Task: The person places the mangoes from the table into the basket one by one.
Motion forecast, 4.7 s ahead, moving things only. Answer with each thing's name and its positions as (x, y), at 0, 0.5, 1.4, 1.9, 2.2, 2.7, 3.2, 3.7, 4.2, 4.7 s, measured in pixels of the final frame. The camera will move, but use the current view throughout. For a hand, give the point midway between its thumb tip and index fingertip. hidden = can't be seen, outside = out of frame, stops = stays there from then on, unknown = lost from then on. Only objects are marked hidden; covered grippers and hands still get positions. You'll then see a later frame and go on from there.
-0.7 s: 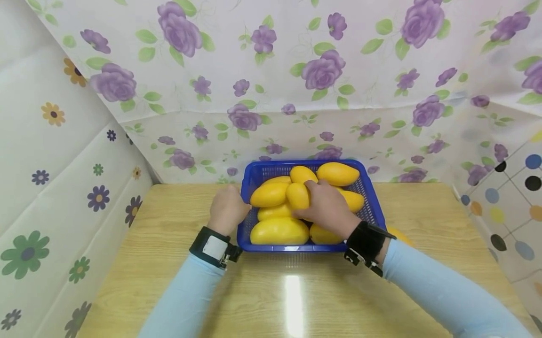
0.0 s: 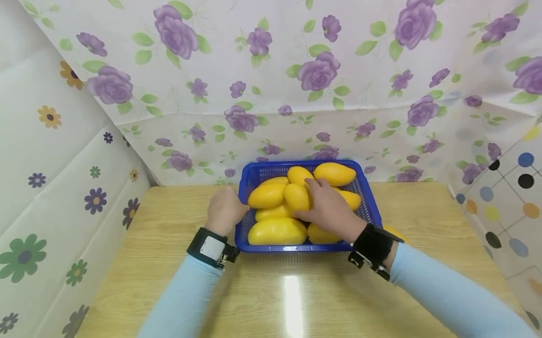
yellow mango: (395, 235) (395, 235) (395, 235) (397, 242) (395, 240) (396, 239) (409, 198) (342, 212) (309, 230) (305, 232)
right hand: (296, 195) (328, 191) (375, 215) (378, 229) (375, 239) (381, 241) (392, 205) (329, 213) (301, 226) (301, 226)

